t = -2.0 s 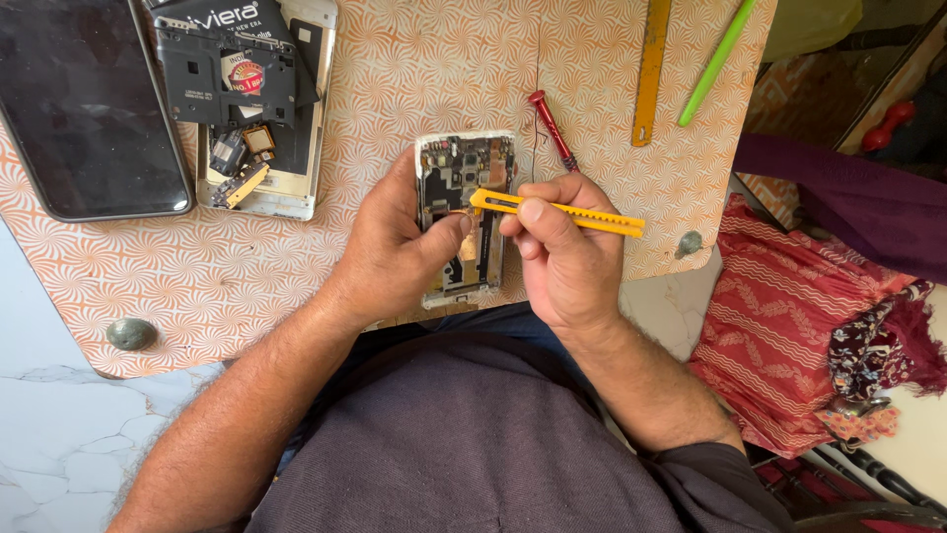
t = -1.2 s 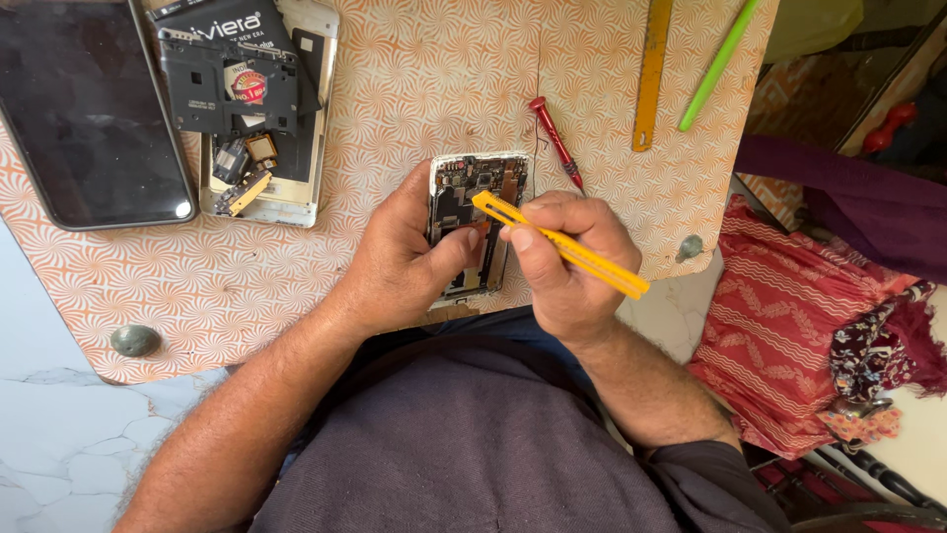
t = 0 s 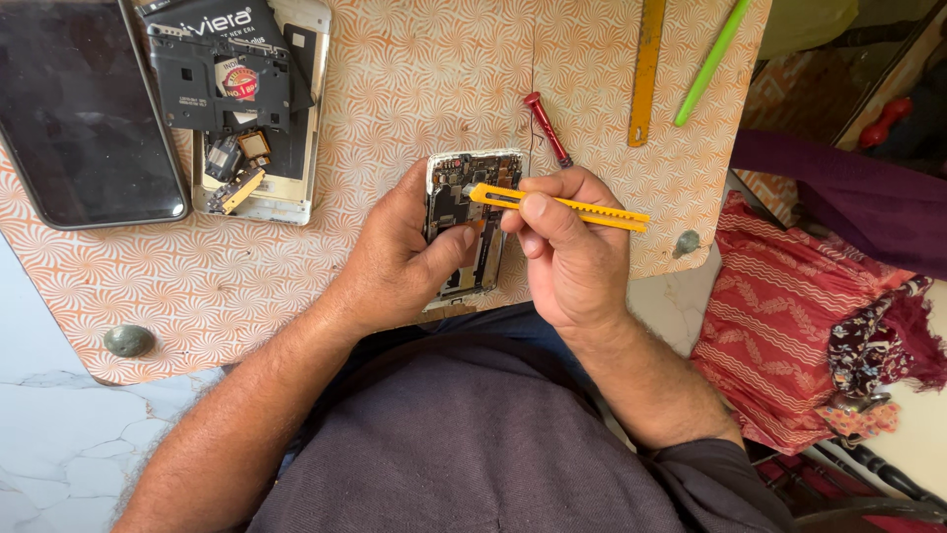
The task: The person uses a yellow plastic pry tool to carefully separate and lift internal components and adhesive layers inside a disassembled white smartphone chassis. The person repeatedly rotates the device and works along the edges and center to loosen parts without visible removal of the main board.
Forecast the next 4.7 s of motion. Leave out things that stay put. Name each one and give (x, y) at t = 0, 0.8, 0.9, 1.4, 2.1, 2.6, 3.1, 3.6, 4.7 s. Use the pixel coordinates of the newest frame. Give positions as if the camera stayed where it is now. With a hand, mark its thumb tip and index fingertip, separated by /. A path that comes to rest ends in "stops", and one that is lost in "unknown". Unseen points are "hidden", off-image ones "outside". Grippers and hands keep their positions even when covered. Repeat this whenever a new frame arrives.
yellow utility knife pry tool: (559, 207) (562, 208) (561, 206) (562, 202) (555, 259) (546, 259) (553, 232) (548, 242) (550, 220)
left hand: (467, 232)/(475, 186) (471, 235)/(475, 191) (472, 234)/(476, 193) (471, 235)/(476, 186) (457, 224)/(470, 170) (459, 223)/(467, 170) (458, 217)/(462, 167) stops
right hand: (537, 202)/(537, 190) (543, 204)/(541, 192) (546, 200)/(542, 192) (548, 198)/(541, 188) (519, 241)/(532, 228) (508, 239)/(523, 226) (521, 224)/(527, 209) (517, 233)/(525, 217) (525, 215)/(530, 203)

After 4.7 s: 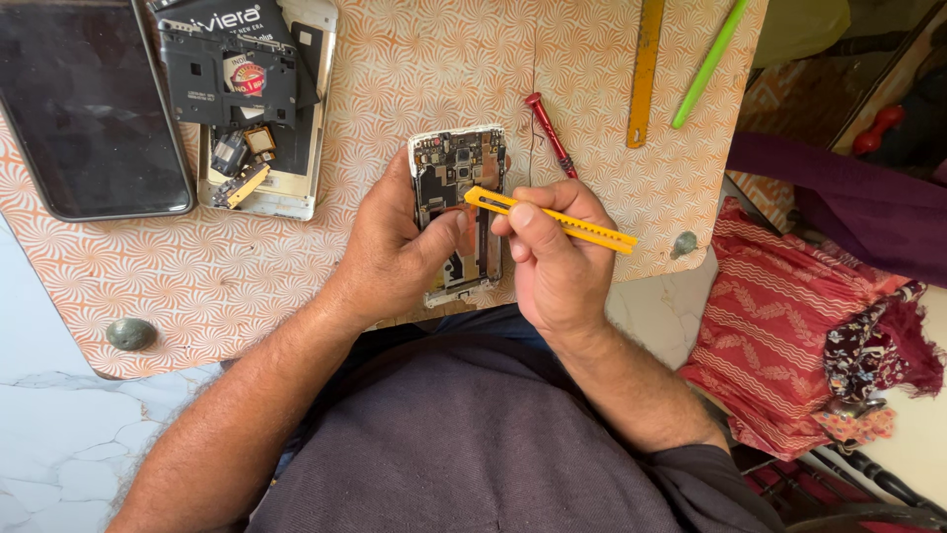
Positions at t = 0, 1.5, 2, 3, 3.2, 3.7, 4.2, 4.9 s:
disassembled white smartphone chassis: (459, 215) (471, 225) (471, 227) (486, 228) (471, 219) (459, 231) (464, 234) (465, 240)
yellow utility knife pry tool: (550, 219) (561, 227) (561, 204) (606, 237) (560, 269) (532, 273) (517, 284) (501, 294)
left hand: (458, 216)/(463, 160) (468, 233)/(474, 185) (466, 237)/(474, 188) (466, 267)/(504, 154) (447, 248)/(499, 157) (404, 154)/(490, 133) (418, 164)/(501, 149) (429, 168)/(502, 179)
right hand: (525, 214)/(530, 202) (528, 224)/(537, 204) (540, 208)/(538, 187) (568, 244)/(573, 213) (527, 258)/(534, 240) (494, 258)/(509, 245) (478, 285)/(487, 258) (474, 288)/(468, 278)

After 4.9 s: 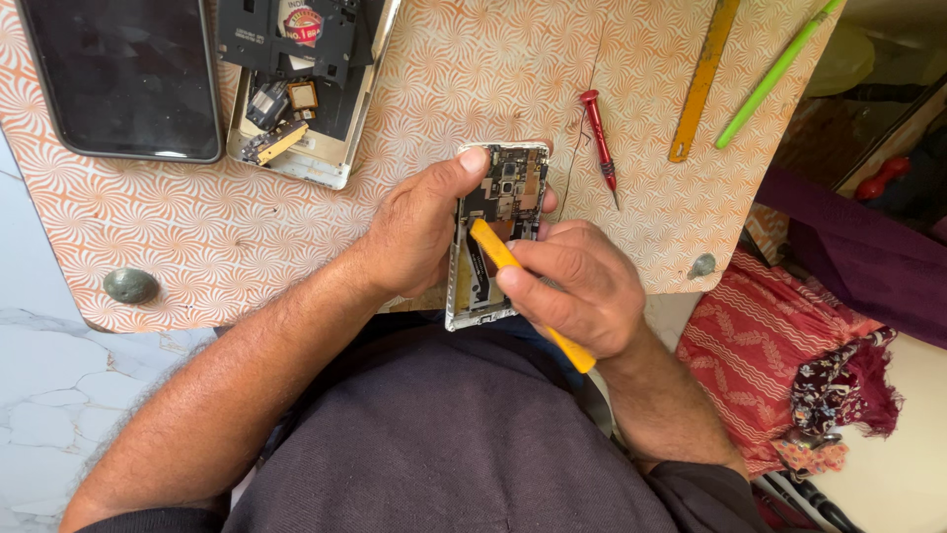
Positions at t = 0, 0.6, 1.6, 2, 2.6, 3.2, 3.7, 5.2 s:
disassembled white smartphone chassis: (496, 232) (494, 229) (495, 231) (495, 232) (495, 233) (494, 232) (490, 215) (539, 132)
yellow utility knife pry tool: (531, 295) (513, 292) (542, 294) (537, 289) (527, 294) (517, 298) (638, 251) (622, 203)
left hand: (472, 151)/(541, 174) (468, 146)/(535, 176) (467, 144)/(534, 169) (470, 147)/(537, 177) (475, 153)/(539, 181) (470, 151)/(533, 181) (446, 132)/(536, 129) (516, 161)/(545, 144)
right hand: (500, 284)/(502, 274) (500, 287)/(490, 276) (503, 284)/(518, 264) (499, 289)/(513, 260) (494, 282)/(501, 275) (493, 291)/(501, 282) (616, 263)/(627, 214) (527, 195)/(616, 177)

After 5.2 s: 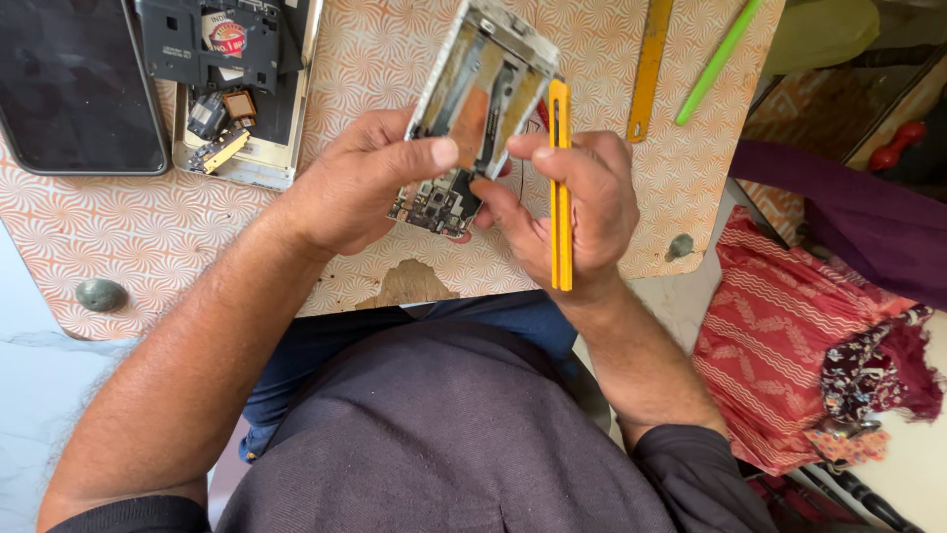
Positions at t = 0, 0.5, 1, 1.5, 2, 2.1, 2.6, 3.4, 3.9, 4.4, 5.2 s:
disassembled white smartphone chassis: (473, 121) (461, 107) (474, 106) (479, 113) (461, 89) (453, 81) (421, 69) (426, 77) (436, 78) (440, 80) (452, 76)
yellow utility knife pry tool: (561, 185) (569, 270) (606, 246) (609, 238) (616, 195) (628, 191) (637, 158) (584, 231) (569, 218) (561, 216) (582, 274)
left hand: (452, 152)/(488, 134) (445, 182)/(469, 126) (458, 195)/(464, 145) (465, 188)/(468, 148) (458, 164)/(460, 117) (453, 157)/(453, 111) (433, 150)/(430, 101) (436, 153)/(433, 103) (445, 156)/(444, 103) (449, 159)/(445, 106) (452, 149)/(447, 108)
right hand: (472, 185)/(546, 159) (555, 262)/(562, 234) (559, 243)/(578, 225) (560, 229)/(597, 215) (598, 202)/(608, 180) (616, 198)/(601, 184) (681, 243)/(644, 172) (580, 217)/(563, 235) (579, 210)/(540, 218) (575, 197)/(532, 202) (535, 246)/(553, 219)

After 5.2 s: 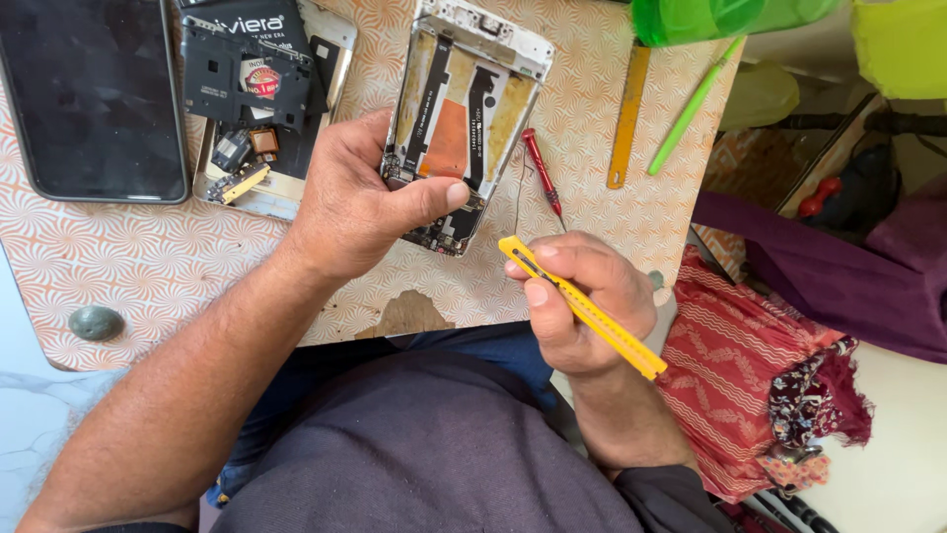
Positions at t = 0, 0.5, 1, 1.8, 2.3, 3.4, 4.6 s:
disassembled white smartphone chassis: (463, 126) (443, 105) (435, 102) (430, 99) (452, 112) (484, 146) (488, 151)
yellow utility knife pry tool: (582, 306) (543, 286) (555, 266) (547, 267) (574, 262) (586, 217) (585, 211)
left hand: (462, 190)/(456, 153) (457, 168)/(443, 141) (454, 161)/(441, 124) (452, 162)/(437, 129) (461, 174)/(455, 143) (463, 174)/(471, 162) (470, 184)/(467, 173)
right hand: (537, 280)/(555, 256) (505, 243)/(530, 230) (514, 231)/(529, 219) (509, 237)/(531, 225) (519, 248)/(533, 229) (547, 223)/(546, 206) (550, 211)/(549, 204)

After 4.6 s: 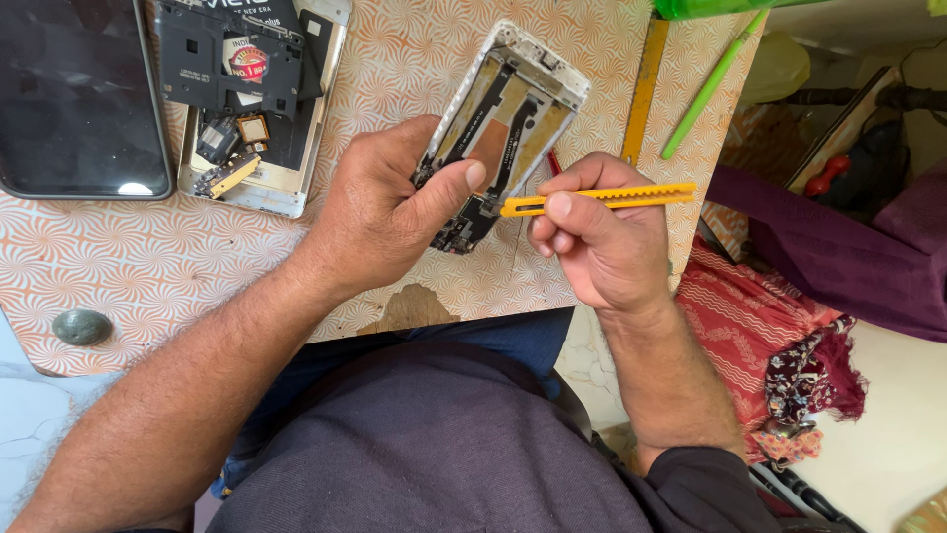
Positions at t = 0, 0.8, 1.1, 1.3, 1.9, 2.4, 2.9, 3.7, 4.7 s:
disassembled white smartphone chassis: (496, 136) (500, 138) (504, 144) (502, 144) (500, 134) (493, 126) (497, 130) (522, 154) (517, 162)
yellow utility knife pry tool: (598, 200) (602, 222) (601, 212) (594, 202) (592, 239) (580, 244) (583, 264) (602, 236) (596, 216)
left hand: (477, 173)/(473, 160) (478, 169)/(477, 159) (484, 175)/(482, 161) (484, 177)/(480, 166) (478, 167)/(466, 172) (474, 160)/(471, 156) (482, 164)/(469, 167) (497, 191)/(482, 182) (496, 194)/(467, 188)
right hand: (561, 200)/(560, 192) (555, 223)/(560, 203) (556, 213)/(560, 199) (558, 205)/(558, 196) (547, 227)/(557, 207) (542, 229)/(558, 213) (537, 245)/(556, 232) (547, 235)/(557, 216) (552, 216)/(555, 204)

